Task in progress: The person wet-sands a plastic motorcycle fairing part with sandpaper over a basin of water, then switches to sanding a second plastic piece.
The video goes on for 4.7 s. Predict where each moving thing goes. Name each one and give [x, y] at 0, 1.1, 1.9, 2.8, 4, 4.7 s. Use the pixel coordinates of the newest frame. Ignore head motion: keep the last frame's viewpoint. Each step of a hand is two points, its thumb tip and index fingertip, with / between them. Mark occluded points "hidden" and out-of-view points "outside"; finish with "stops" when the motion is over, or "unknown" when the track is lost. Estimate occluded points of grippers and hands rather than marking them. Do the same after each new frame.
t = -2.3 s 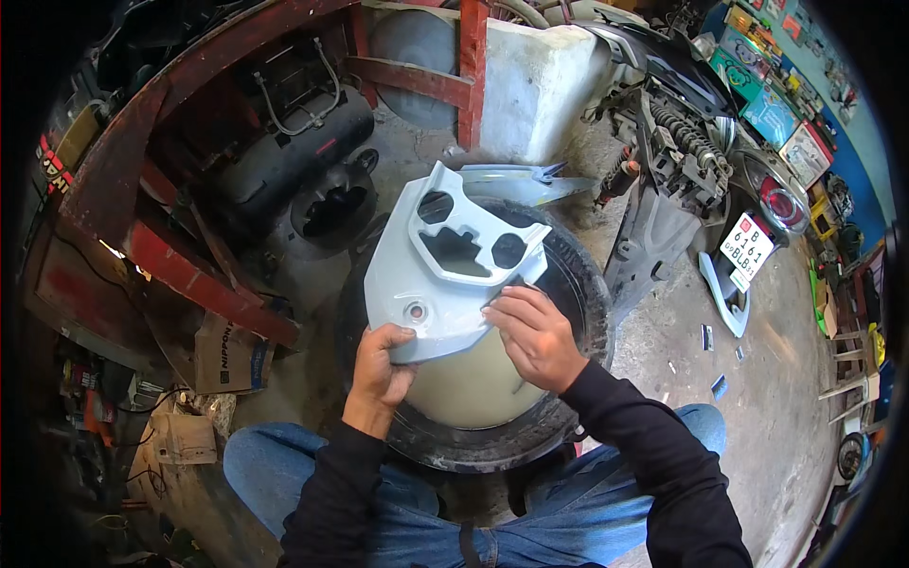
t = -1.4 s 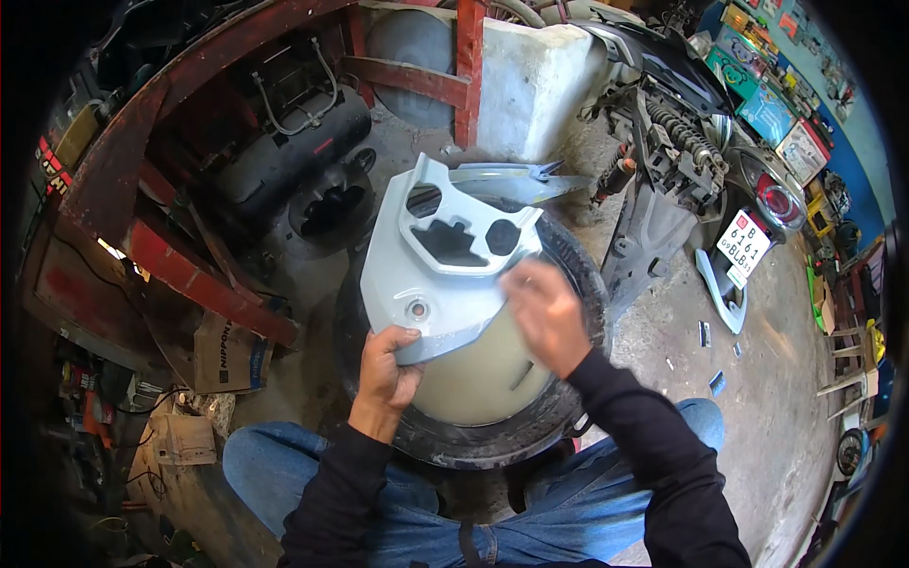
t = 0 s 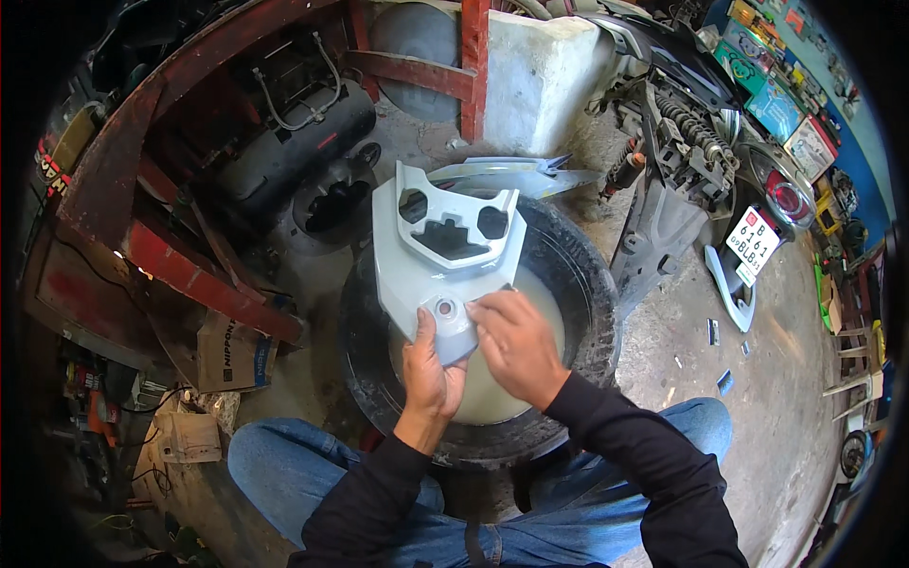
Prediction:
white plastic fairing panel with cutouts: [446, 271] [444, 281] [453, 277] [442, 270] [460, 275] [467, 276]
small piece of dark sandpaper: [477, 304] [457, 305] [456, 298] [495, 281] [485, 317] [481, 312]
left hand: [414, 306]/[441, 289] [469, 350]/[461, 310] [474, 350]/[468, 310] [462, 332]/[454, 292] [475, 348]/[469, 313] [473, 347]/[470, 314]
right hand: [481, 333]/[474, 316] [477, 315]/[467, 296] [477, 313]/[468, 297] [505, 294]/[497, 277] [496, 324]/[491, 304] [494, 322]/[487, 306]

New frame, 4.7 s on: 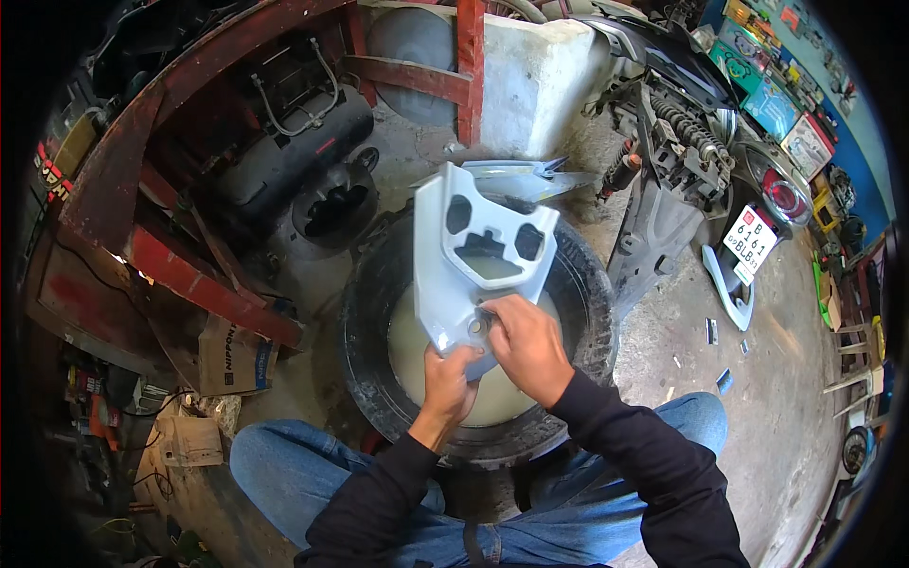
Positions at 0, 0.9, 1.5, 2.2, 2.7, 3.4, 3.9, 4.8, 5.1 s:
white plastic fairing panel with cutouts: [469, 277] [482, 277] [478, 278] [440, 272] stops
small piece of dark sandpaper: [483, 312] [471, 325] [472, 313] [485, 313] [487, 311] [483, 323] [488, 313] [498, 296] [495, 308]
left hand: [475, 347]/[472, 315] [485, 348]/[484, 316] [437, 317]/[468, 292] [424, 304]/[442, 279] [446, 323]/[464, 294] stops
right hand: [495, 322]/[489, 306] [496, 330]/[478, 319] [490, 348]/[466, 323] [506, 338]/[480, 313] [490, 349]/[475, 327] [492, 354]/[475, 330] [505, 334]/[488, 312] stops

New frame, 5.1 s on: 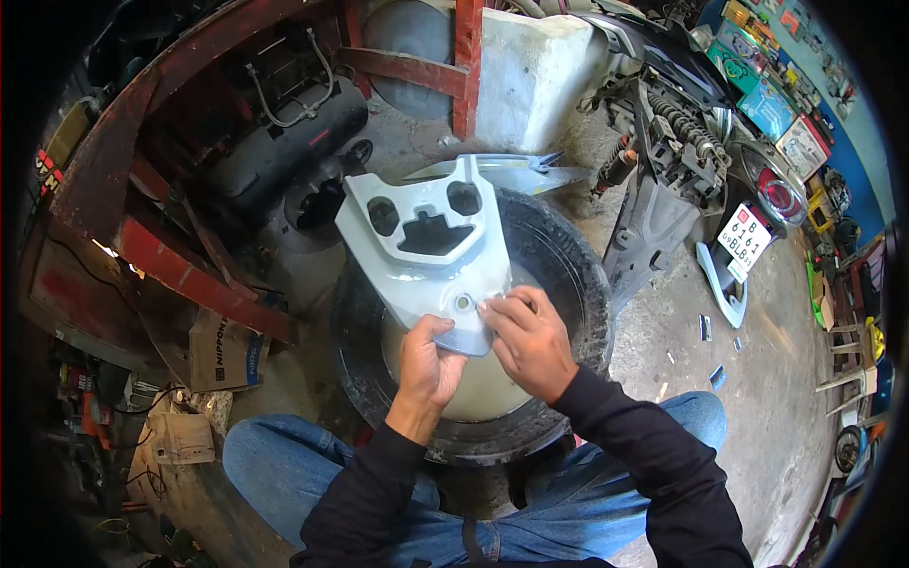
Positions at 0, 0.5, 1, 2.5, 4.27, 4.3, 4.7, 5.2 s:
small piece of dark sandpaper: [493, 301] [493, 296] [488, 300] [517, 271] [482, 310] [482, 310] [515, 274] [481, 311]
left hand: [446, 315]/[459, 287] [445, 313]/[459, 288] [440, 314]/[457, 290] [454, 303]/[462, 286] [465, 314]/[468, 292] stops
right hand: [502, 329]/[486, 302] [505, 327]/[487, 299] [500, 331]/[482, 304] [517, 306]/[501, 280] [499, 324]/[491, 300] stops

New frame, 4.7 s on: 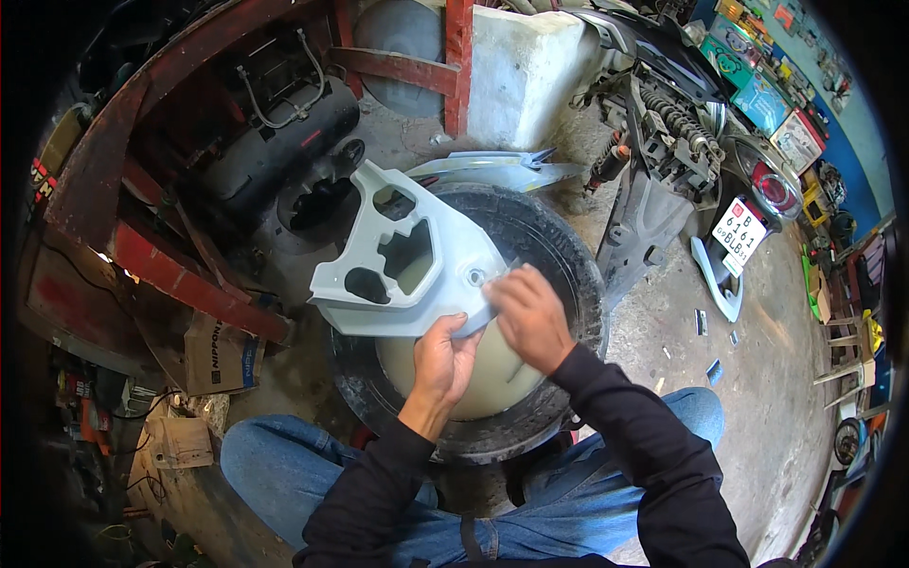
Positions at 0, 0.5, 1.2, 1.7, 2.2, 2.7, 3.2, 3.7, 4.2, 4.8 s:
small piece of dark sandpaper: [504, 274] [471, 311] [467, 304] [499, 282] [511, 272] [481, 299] [475, 307] [500, 263] [518, 262] [490, 292]
left hand: [457, 314]/[457, 287] [455, 313]/[460, 292] [452, 315]/[456, 290] [457, 316]/[461, 289] [452, 313]/[456, 285] [453, 312]/[458, 287] [453, 317]/[461, 293] [455, 317]/[467, 289] [452, 321]/[468, 291] [426, 301]/[455, 276]
right hand: [495, 319]/[482, 295] [490, 322]/[479, 301] [485, 320]/[475, 301] [488, 320]/[478, 302] [502, 302]/[494, 280] [490, 321]/[478, 298] [479, 330]/[469, 310] [498, 299]/[482, 279] [516, 299]/[499, 278] [498, 327]/[478, 303]

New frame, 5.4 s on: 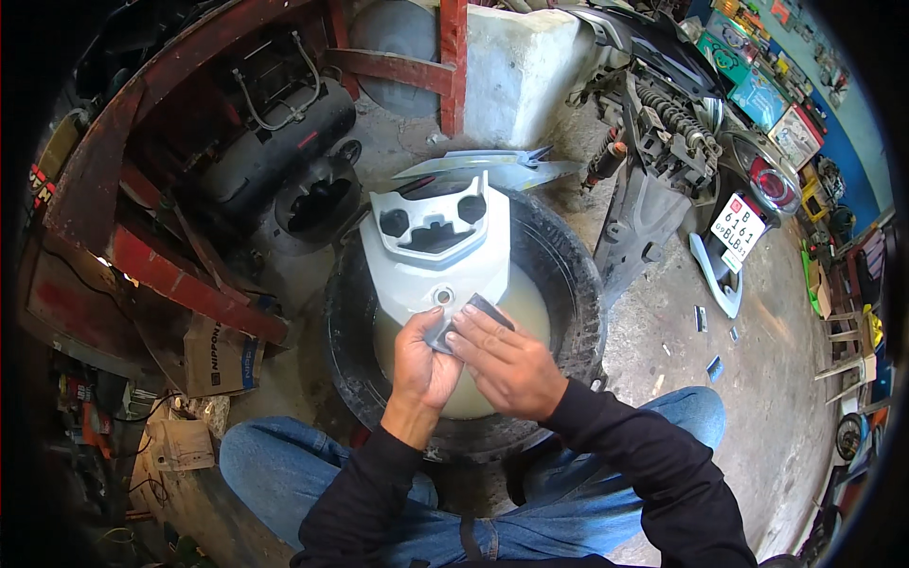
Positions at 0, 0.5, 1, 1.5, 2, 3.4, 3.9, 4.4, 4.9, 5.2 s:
white plastic fairing panel with cutouts: [436, 266] [428, 263] [425, 260] [419, 260] [416, 263] [430, 262] [430, 259] [435, 261] [436, 265] [442, 262]
small piece of dark sandpaper: [466, 318] [461, 315] [464, 307] [450, 322] [463, 290] [471, 302] [460, 316] [479, 301] [488, 288] [502, 265]
right hand: [486, 345]/[464, 313] [481, 331]/[462, 302] [476, 339]/[457, 314] [469, 339]/[452, 308] [474, 319]/[459, 293] [485, 332]/[464, 303] [473, 362]/[451, 338] [491, 325]/[473, 297] [499, 319]/[480, 293] [518, 293]/[496, 269]

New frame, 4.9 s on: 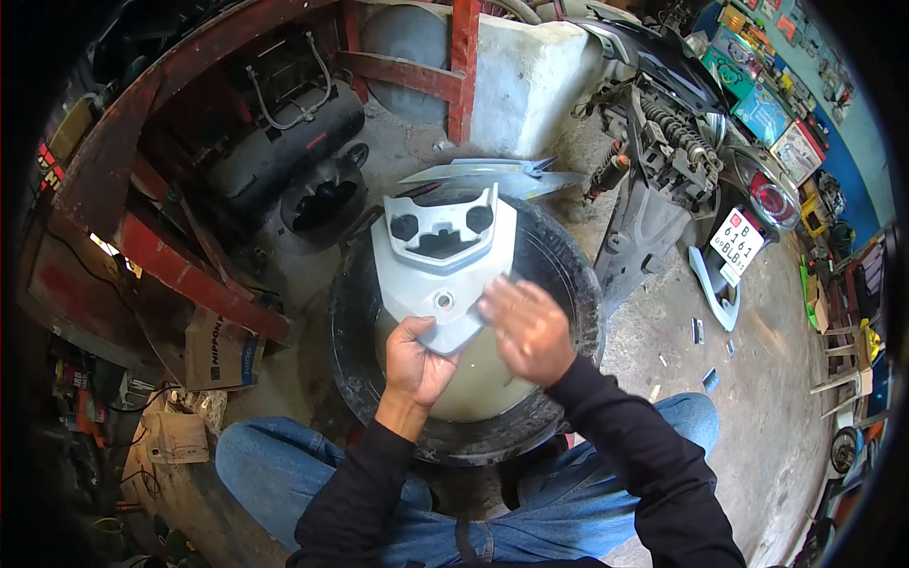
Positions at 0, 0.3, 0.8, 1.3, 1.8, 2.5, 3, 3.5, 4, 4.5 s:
small piece of dark sandpaper: [491, 294] [506, 273] [507, 271] [507, 268] [482, 287] [462, 318] [456, 326] [468, 303] [495, 274] [522, 245]
left hand: [426, 312]/[447, 278] [427, 314]/[448, 277] [422, 309]/[441, 273] [427, 306]/[448, 271] [432, 305]/[453, 277] [420, 289]/[457, 269] [418, 286]/[455, 264] [416, 290]/[448, 267] stops
right hand: [501, 325]/[484, 299] [520, 300]/[500, 276] [522, 295]/[504, 271] [524, 296]/[501, 268] [494, 313]/[482, 283] [472, 363]/[454, 334] [475, 346]/[457, 317] [493, 326]/[466, 298] [488, 334]/[470, 306] [533, 275]/[521, 243]

